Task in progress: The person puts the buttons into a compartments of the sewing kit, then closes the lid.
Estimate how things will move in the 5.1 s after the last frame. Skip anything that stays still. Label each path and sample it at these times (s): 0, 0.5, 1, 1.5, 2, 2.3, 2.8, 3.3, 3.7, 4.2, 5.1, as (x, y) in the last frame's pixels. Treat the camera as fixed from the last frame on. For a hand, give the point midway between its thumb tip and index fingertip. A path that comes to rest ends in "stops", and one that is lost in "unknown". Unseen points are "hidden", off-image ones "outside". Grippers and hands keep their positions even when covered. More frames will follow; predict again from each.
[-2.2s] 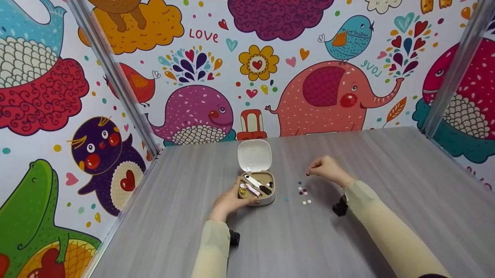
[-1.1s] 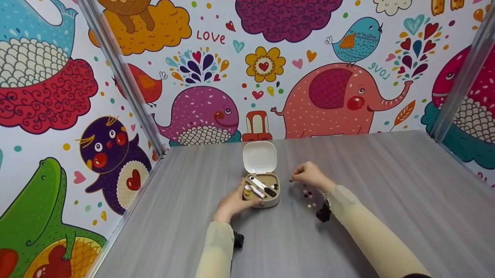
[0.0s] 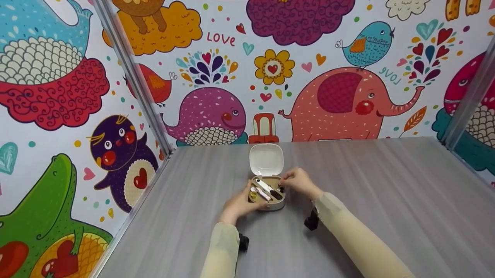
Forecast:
gray button: (311, 189) (311, 189) (311, 189) (311, 189) (311, 189) (311, 189) (311, 189) (311, 190) (313, 189) (316, 189) (321, 178)
right hand: (280, 187) (277, 189) (277, 189) (277, 188) (297, 184) (309, 186) (311, 191) (310, 193) (313, 194) (320, 193) (322, 182)

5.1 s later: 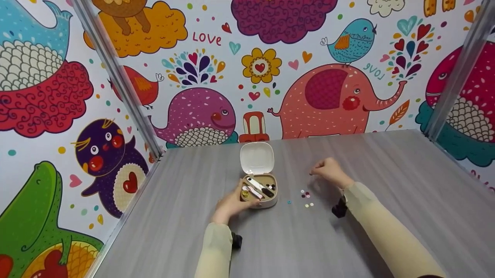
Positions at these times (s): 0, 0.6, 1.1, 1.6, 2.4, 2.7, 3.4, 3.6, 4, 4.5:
gray button: (311, 174) (312, 170) (310, 167) (305, 172) (284, 180) (278, 181) (271, 183) (270, 184) (270, 184) hidden
right hand: (312, 177) (313, 173) (311, 170) (306, 176) (285, 183) (278, 183) (272, 186) stops

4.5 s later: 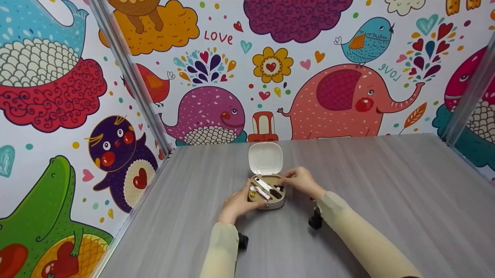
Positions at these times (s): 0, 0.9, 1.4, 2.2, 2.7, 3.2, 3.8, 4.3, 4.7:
purple button: (316, 196) (316, 196) (316, 196) (316, 195) (318, 195) (317, 195) (319, 180) (320, 174) (320, 173)
right hand: (281, 185) (316, 196) (316, 199) (315, 196) (318, 199) (317, 196) (319, 183) (320, 176) (320, 175)

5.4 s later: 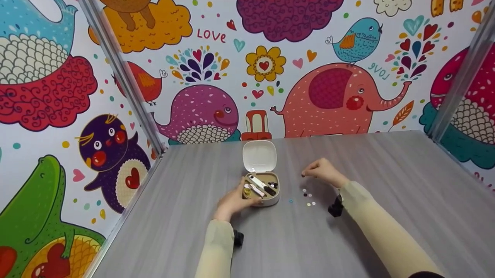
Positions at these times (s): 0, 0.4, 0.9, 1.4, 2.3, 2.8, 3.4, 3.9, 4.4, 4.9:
purple button: (303, 175) (294, 178) (280, 179) (277, 179) stops
right hand: (303, 177) (292, 181) (280, 181) (277, 181) (274, 183) (274, 183) (277, 180) (300, 182) (310, 196) (308, 198)

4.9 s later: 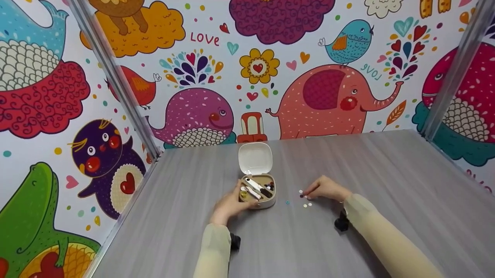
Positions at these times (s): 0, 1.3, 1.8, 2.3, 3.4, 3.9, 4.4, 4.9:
pink button: (306, 196) (308, 196) (308, 186) (308, 175) (296, 176) (285, 179) (278, 180) (270, 180)
right hand: (305, 200) (309, 198) (308, 188) (308, 180) (295, 179) (285, 184) (278, 185) (270, 184)

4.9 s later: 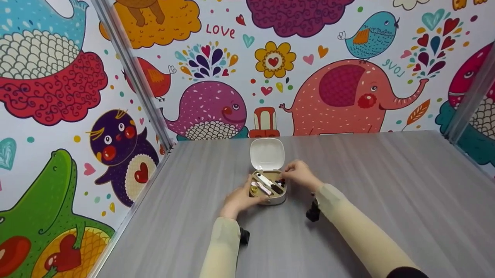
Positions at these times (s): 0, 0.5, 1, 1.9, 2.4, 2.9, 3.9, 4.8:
right hand: (281, 180) (276, 180) (275, 181) (276, 179) (305, 180) (316, 186) (311, 192) (313, 195)

